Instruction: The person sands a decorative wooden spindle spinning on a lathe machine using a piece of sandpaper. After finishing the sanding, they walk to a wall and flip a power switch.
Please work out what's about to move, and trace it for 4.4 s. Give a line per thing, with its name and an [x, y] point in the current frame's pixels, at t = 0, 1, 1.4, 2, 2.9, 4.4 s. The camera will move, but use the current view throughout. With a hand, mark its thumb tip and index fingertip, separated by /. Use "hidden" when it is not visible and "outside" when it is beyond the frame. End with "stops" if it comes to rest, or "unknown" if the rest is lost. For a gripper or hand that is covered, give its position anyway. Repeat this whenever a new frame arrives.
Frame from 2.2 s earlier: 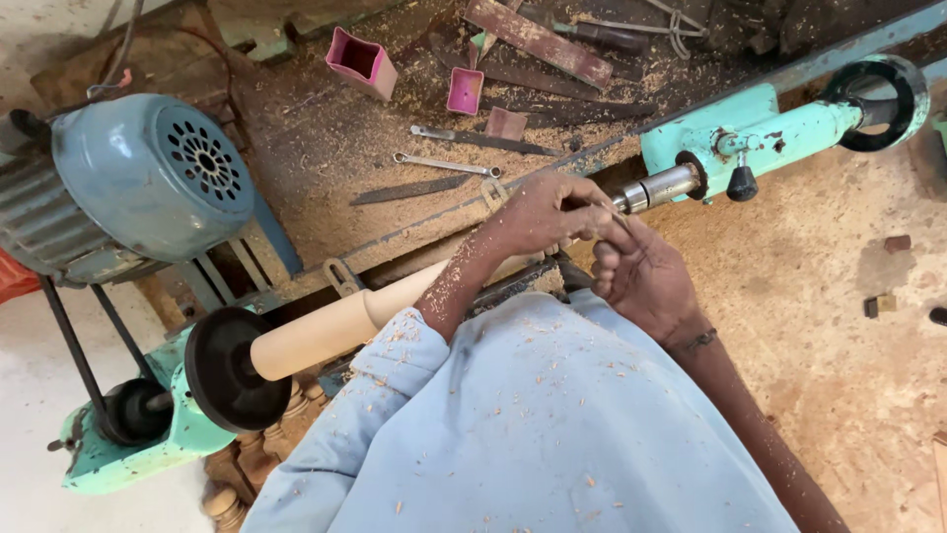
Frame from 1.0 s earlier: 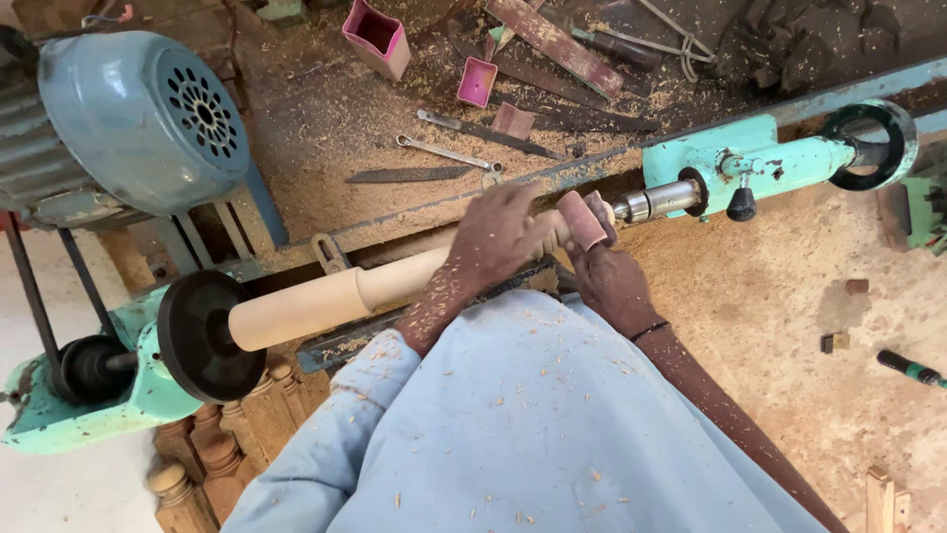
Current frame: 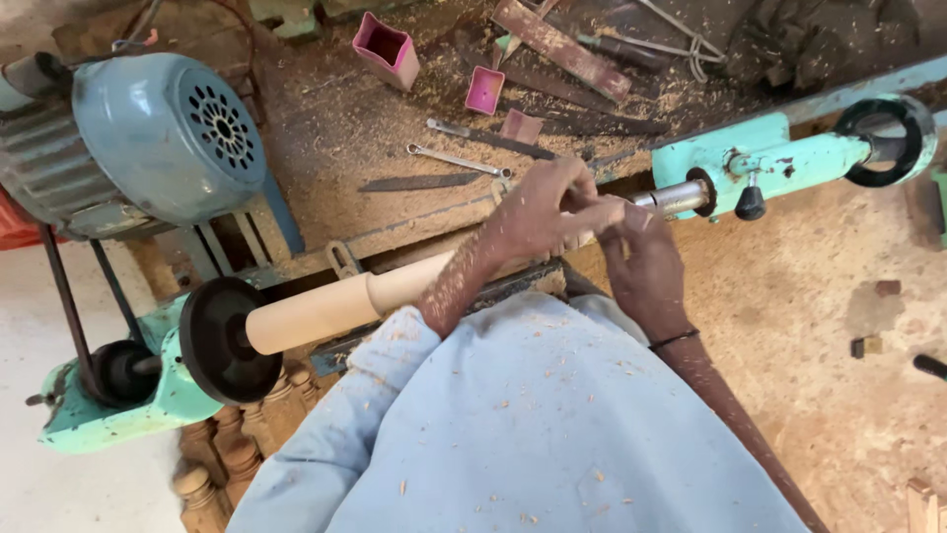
reddish piece of sandpaper: [627, 215] [585, 212] [564, 224] [558, 230] [557, 232] [613, 183]
left hand: [608, 216]/[582, 204] [554, 178]/[568, 160] [507, 202]/[511, 182] [502, 207]/[500, 199] [514, 238]/[498, 252] [509, 249]/[495, 254]
right hand: [596, 227]/[598, 228] [595, 228]/[577, 193] [593, 242]/[554, 211] [581, 236]/[552, 217] [576, 239]/[551, 213] [610, 191]/[599, 178]

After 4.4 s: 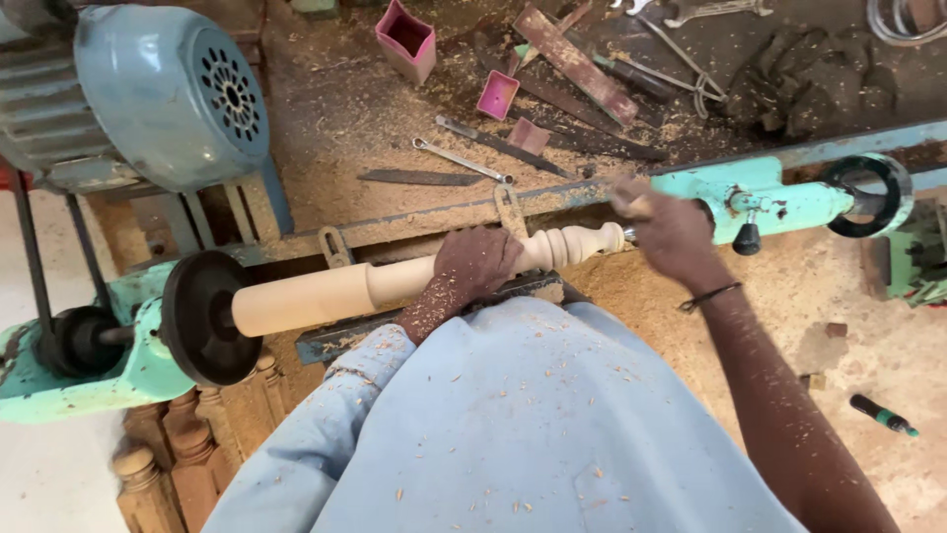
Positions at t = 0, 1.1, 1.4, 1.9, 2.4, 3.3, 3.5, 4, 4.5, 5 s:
reddish piece of sandpaper: [629, 195] [609, 227] [600, 229] [602, 233] [664, 189] [598, 231] [601, 232] [594, 214] [646, 291] [592, 269]
right hand: [626, 204]/[615, 189] [637, 243]/[592, 218] [628, 251]/[590, 218] [626, 249]/[596, 228] [670, 202]/[656, 191] [624, 244]/[599, 221] [621, 239]/[609, 235] [604, 223]/[609, 236] [669, 290]/[645, 278] [598, 269]/[583, 257]

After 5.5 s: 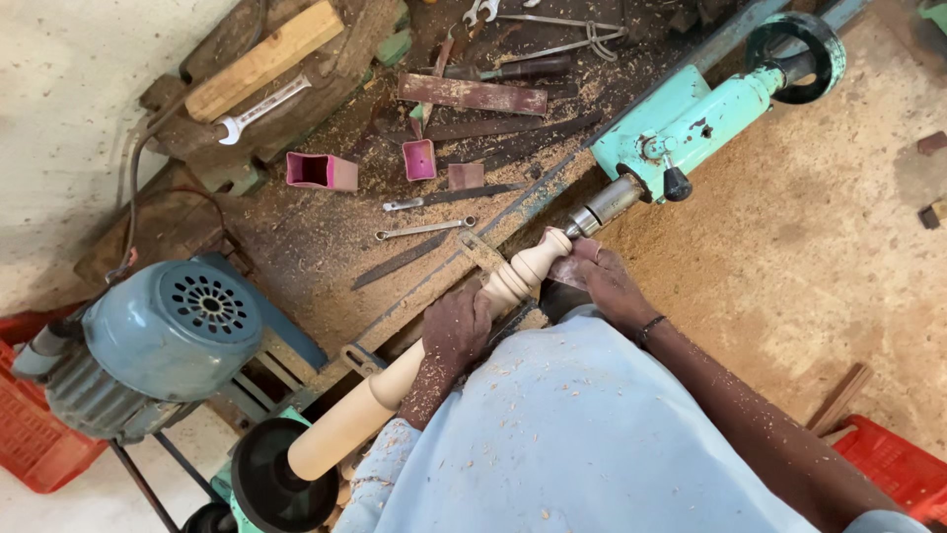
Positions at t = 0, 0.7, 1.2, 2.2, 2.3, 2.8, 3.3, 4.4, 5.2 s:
right hand: [582, 270]/[560, 258] [587, 268]/[575, 264] [591, 265]/[584, 275] [586, 269]/[580, 277] [581, 271]/[586, 280] [582, 268]/[573, 267] [582, 269]/[574, 269] [590, 294]/[584, 284] [591, 287]/[591, 278]

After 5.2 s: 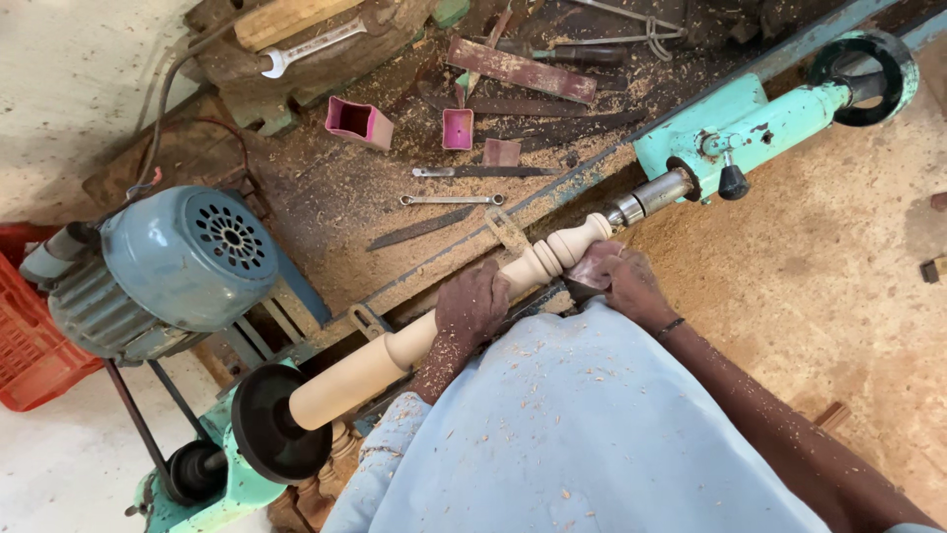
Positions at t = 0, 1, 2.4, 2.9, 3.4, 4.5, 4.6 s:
reddish piece of sandpaper: [590, 269] [590, 210] [558, 232] [543, 245] [548, 242] [530, 257] [534, 253]
right hand: [603, 289]/[604, 279] [602, 234]/[575, 213] [580, 244]/[557, 241] [569, 263]/[512, 243] [566, 256]/[533, 245] [538, 269]/[534, 260] [545, 269]/[538, 252]

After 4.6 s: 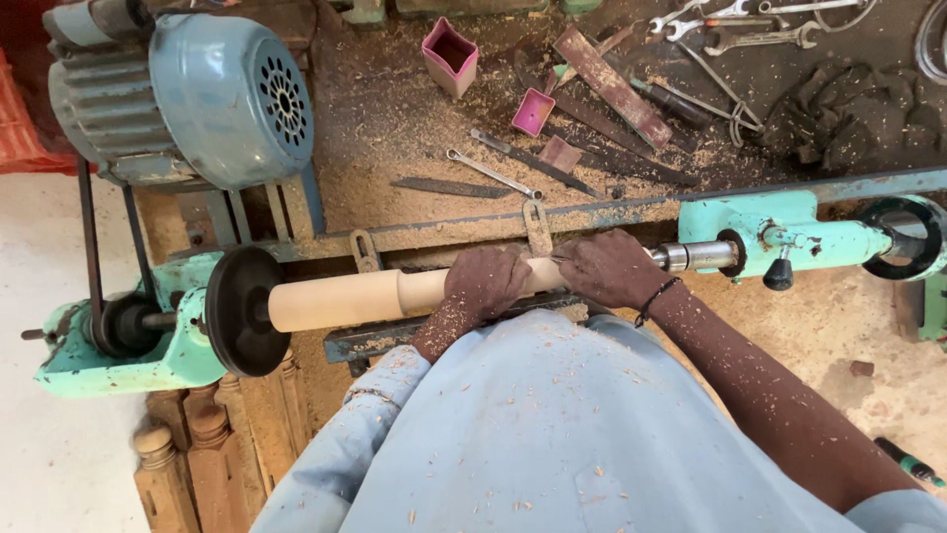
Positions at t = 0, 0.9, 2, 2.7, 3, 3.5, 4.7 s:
reddish piece of sandpaper: [561, 255] [560, 251] [563, 248] [564, 252] [591, 236] [647, 202] [611, 238]
left hand: [525, 267]/[513, 254] [522, 268]/[509, 267] [520, 266]/[507, 267] [517, 262]/[501, 264] [516, 263]/[501, 267] [526, 252]/[508, 262] [579, 245]/[588, 217]
right hand: [569, 273]/[562, 255] [574, 266]/[548, 253] [568, 253]/[564, 260] [560, 254]/[562, 257] [558, 251]/[575, 258] [683, 191]/[666, 193] [648, 244]/[639, 224]

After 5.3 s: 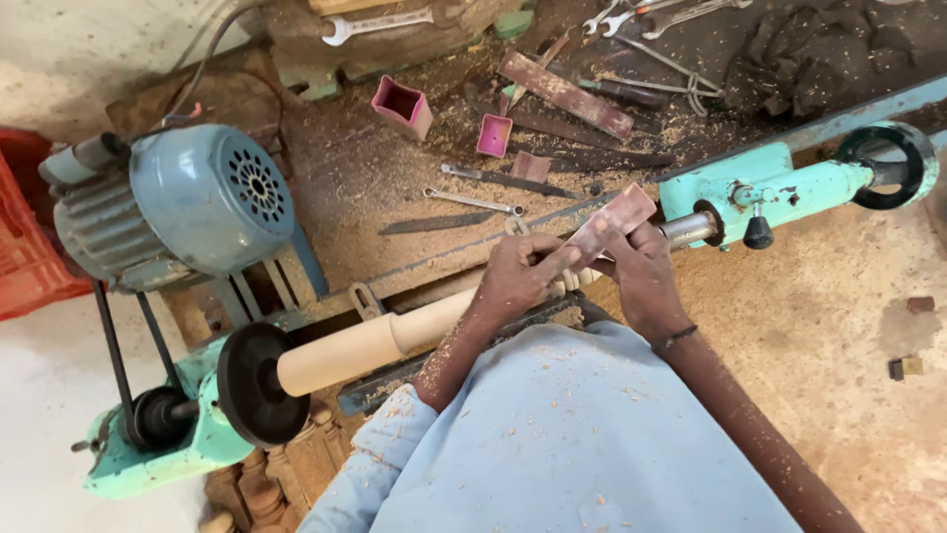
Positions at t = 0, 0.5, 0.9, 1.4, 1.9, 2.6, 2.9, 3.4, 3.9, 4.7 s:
reddish piece of sandpaper: [610, 225] [578, 254] [570, 272] [569, 276] [567, 272] [557, 259] [548, 251] [561, 263] [560, 258] [592, 261]
left hand: [574, 254]/[576, 258] [514, 261]/[503, 270] [527, 261]/[521, 256] [554, 260]/[557, 249] [551, 260]/[550, 249] [546, 259]/[545, 247] [543, 252]/[536, 244] [551, 256]/[549, 250] [535, 255]/[541, 246] [538, 241]/[536, 221]
right hand: [605, 223]/[591, 233] [572, 250]/[595, 269] [572, 263]/[574, 270] [571, 266]/[571, 267] [569, 263]/[568, 268] [558, 254]/[567, 261] [555, 247]/[565, 262] [566, 260]/[568, 271] [562, 256]/[566, 262] [589, 262]/[582, 251]

